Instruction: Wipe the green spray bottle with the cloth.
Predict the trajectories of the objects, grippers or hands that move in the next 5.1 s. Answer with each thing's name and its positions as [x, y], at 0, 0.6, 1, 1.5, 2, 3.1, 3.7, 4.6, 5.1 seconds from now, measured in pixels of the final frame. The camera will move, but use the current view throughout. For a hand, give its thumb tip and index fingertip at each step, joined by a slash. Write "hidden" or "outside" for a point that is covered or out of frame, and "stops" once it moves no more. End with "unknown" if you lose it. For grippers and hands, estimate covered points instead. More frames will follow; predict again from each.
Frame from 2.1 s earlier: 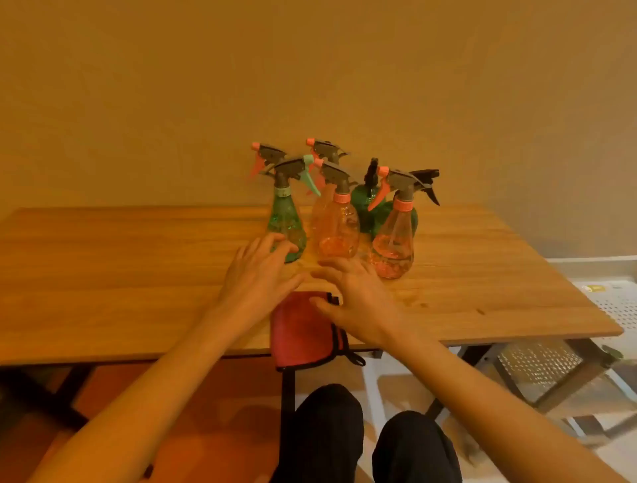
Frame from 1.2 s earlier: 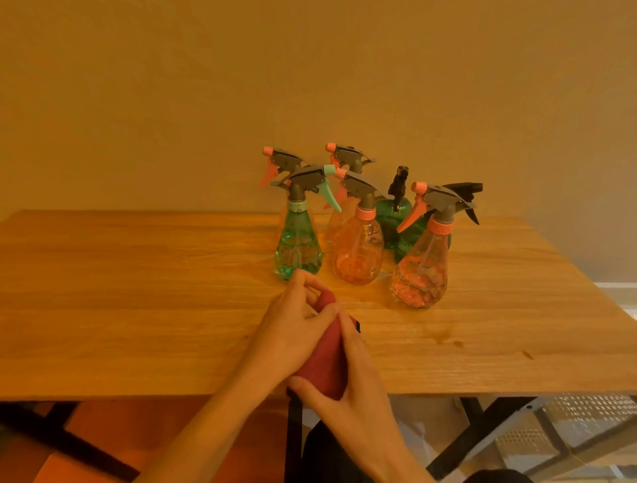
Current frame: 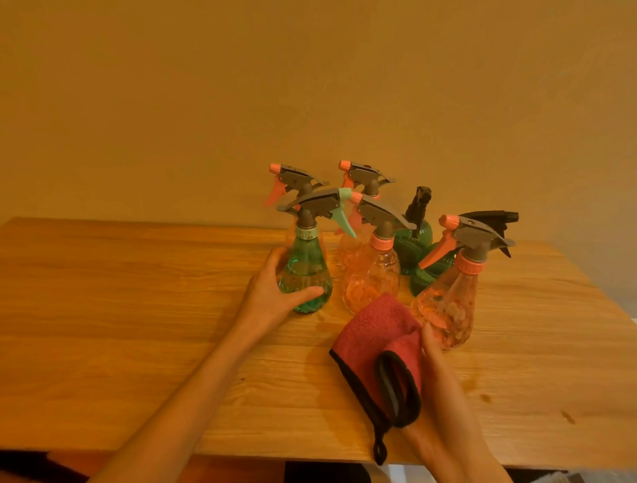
green spray bottle with mint trigger: [307, 262] [316, 286] [330, 278] [341, 274] [341, 272] [330, 270] [342, 269] [342, 263] [345, 260]
red cloth with black trim: [389, 358] [398, 353] [387, 329] [371, 331] [368, 299] [362, 328] [373, 339] [382, 352] [381, 376]
left hand: [322, 290]/[295, 246] [330, 314]/[321, 271] [350, 315]/[334, 266] [332, 306]/[349, 278] [339, 293]/[326, 237] [324, 291]/[318, 240] [330, 291]/[328, 238] [329, 280]/[333, 235] [326, 280]/[333, 236]

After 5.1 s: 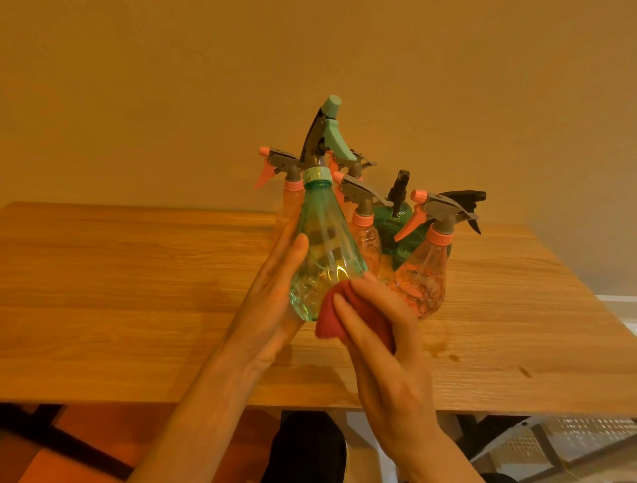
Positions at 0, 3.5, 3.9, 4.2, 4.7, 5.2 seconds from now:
green spray bottle with mint trigger: [324, 229] [321, 243] [325, 245] [329, 246] [336, 248] [344, 247]
red cloth with black trim: [347, 313] [343, 337] [363, 314] [350, 288] [344, 250] [347, 236]
left hand: [306, 243]/[314, 208] [318, 255]/[339, 256] unknown
right hand: [344, 320]/[331, 279] [341, 333]/[326, 300] [350, 332]/[346, 299] [350, 300]/[347, 266] [352, 262]/[343, 228] [358, 248]/[349, 217]

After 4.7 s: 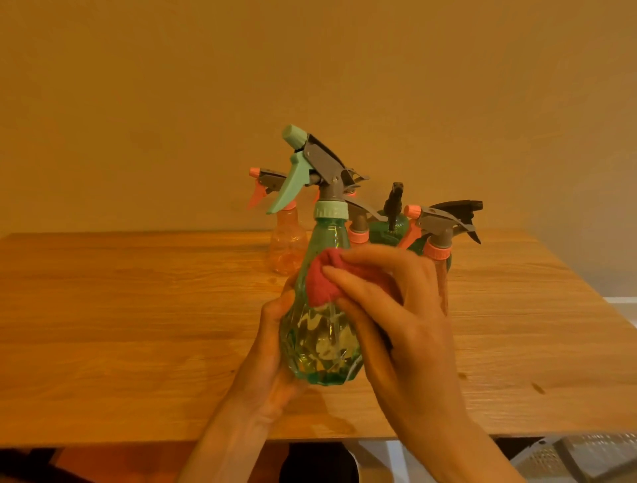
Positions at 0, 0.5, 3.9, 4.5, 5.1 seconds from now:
red cloth with black trim: [334, 277] [337, 261] [353, 357] [356, 294] [352, 286]
left hand: [311, 301]/[342, 282] [326, 300]/[346, 279] [322, 287]/[324, 270] [333, 310]/[315, 255] [339, 318]/[309, 251]
right hand: [343, 289]/[332, 253] [349, 273]/[338, 240] [354, 373]/[351, 340] [365, 306]/[360, 280] [356, 292]/[348, 268]

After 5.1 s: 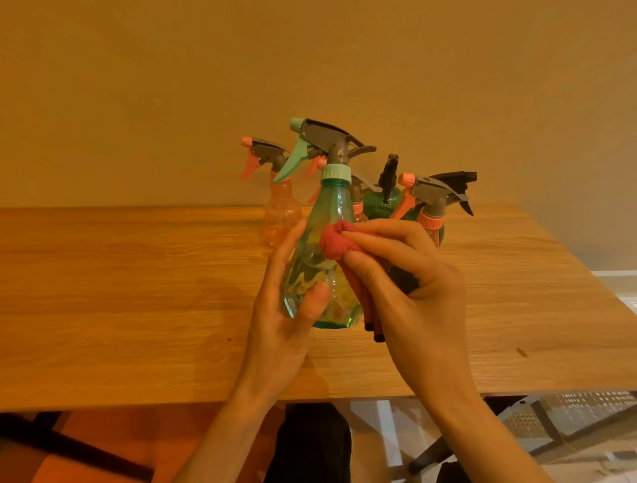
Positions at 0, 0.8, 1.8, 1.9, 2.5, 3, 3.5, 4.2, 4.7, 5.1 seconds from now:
green spray bottle with mint trigger: [329, 231] [333, 237] [320, 229] [320, 227] [320, 232] [322, 239] [325, 238] [322, 238] [318, 238] [315, 237]
red cloth with black trim: [345, 249] [337, 215] [348, 269] [342, 267] [347, 289] [347, 277] [348, 209] [336, 232] [344, 262] [339, 305]
left hand: [332, 279]/[303, 217] [336, 284]/[313, 220] [325, 273]/[294, 215] [324, 271]/[294, 213] [337, 284]/[296, 221] [325, 277]/[302, 226] [347, 305]/[315, 231] [340, 288]/[303, 223] [309, 289]/[294, 224] [311, 278]/[293, 219]
right hand: [349, 255]/[341, 232] [344, 231]/[339, 205] [354, 288]/[348, 258] [351, 287]/[351, 256] [352, 314]/[355, 274] [355, 293]/[353, 261] [358, 219]/[350, 192] [347, 248]/[339, 219] [351, 282]/[345, 246] [342, 322]/[341, 287]

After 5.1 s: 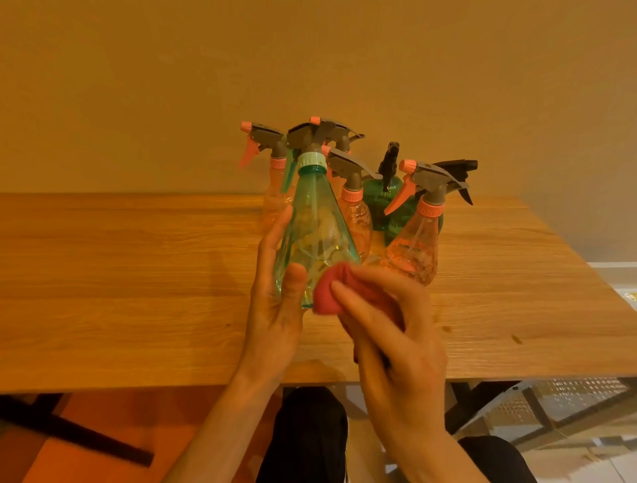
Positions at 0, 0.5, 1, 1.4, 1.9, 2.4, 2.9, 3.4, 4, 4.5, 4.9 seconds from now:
green spray bottle with mint trigger: [316, 220] [318, 221] [323, 218] [327, 225] [306, 219] [316, 221] [329, 235] [327, 233] [332, 232] [319, 232] [342, 241]
red cloth with black trim: [339, 289] [351, 266] [346, 300] [352, 304] [340, 313] [344, 298] [348, 225] [337, 297] [351, 255] [356, 274] [357, 190]
left hand: [312, 260]/[293, 203] [315, 258]/[294, 204] [326, 258]/[301, 216] [308, 257]/[301, 210] [307, 259]/[295, 209] [310, 261]/[301, 211] [321, 285]/[316, 219] [313, 283]/[308, 214] [311, 274]/[306, 209] [350, 304]/[305, 223] [341, 305]/[334, 239]
right hand: [342, 305]/[341, 271] [354, 288]/[351, 251] [347, 314]/[347, 282] [357, 315]/[351, 285] [346, 319]/[342, 288] [349, 313]/[346, 279] [356, 243]/[354, 208] [349, 312]/[335, 278] [361, 276]/[354, 240] [366, 289]/[355, 256] [367, 204]/[361, 174]

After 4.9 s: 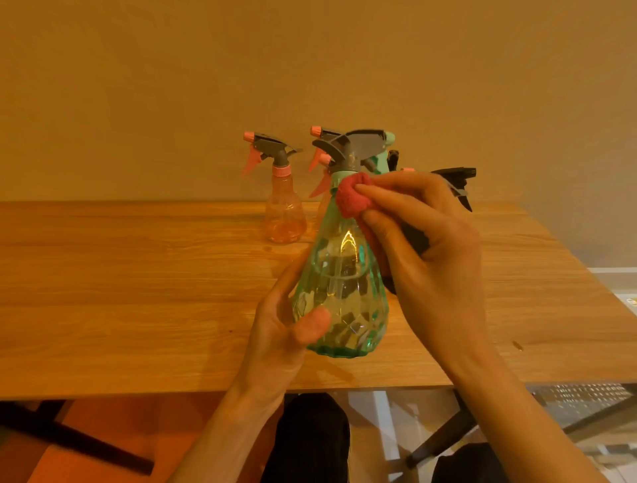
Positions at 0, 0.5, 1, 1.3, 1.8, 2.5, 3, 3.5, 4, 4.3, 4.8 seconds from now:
green spray bottle with mint trigger: [342, 249] [330, 246] [330, 240] [345, 247] [323, 237] [316, 242] [341, 279] [342, 280] [345, 284] [353, 289] [352, 290]
red cloth with black trim: [357, 199] [358, 288] [352, 290] [361, 214] [352, 305] [369, 331] [384, 237] [378, 221] [373, 230] [372, 199] [370, 202]
left hand: [342, 312]/[335, 246] [332, 305]/[323, 245] [328, 291]/[319, 238] [341, 306]/[336, 239] [331, 290]/[319, 235] [347, 314]/[319, 242] [359, 363]/[334, 251] [361, 369]/[340, 254] [365, 363]/[347, 258] [375, 375]/[350, 260] [373, 376]/[350, 265]
right hand: [367, 212]/[361, 184] [368, 303]/[353, 270] [361, 306]/[348, 271] [370, 229]/[365, 199] [355, 318]/[342, 286] [368, 343]/[361, 314] [390, 260]/[385, 218] [375, 242]/[378, 202] [373, 252]/[379, 214] [378, 226]/[386, 182] [379, 225]/[385, 183]

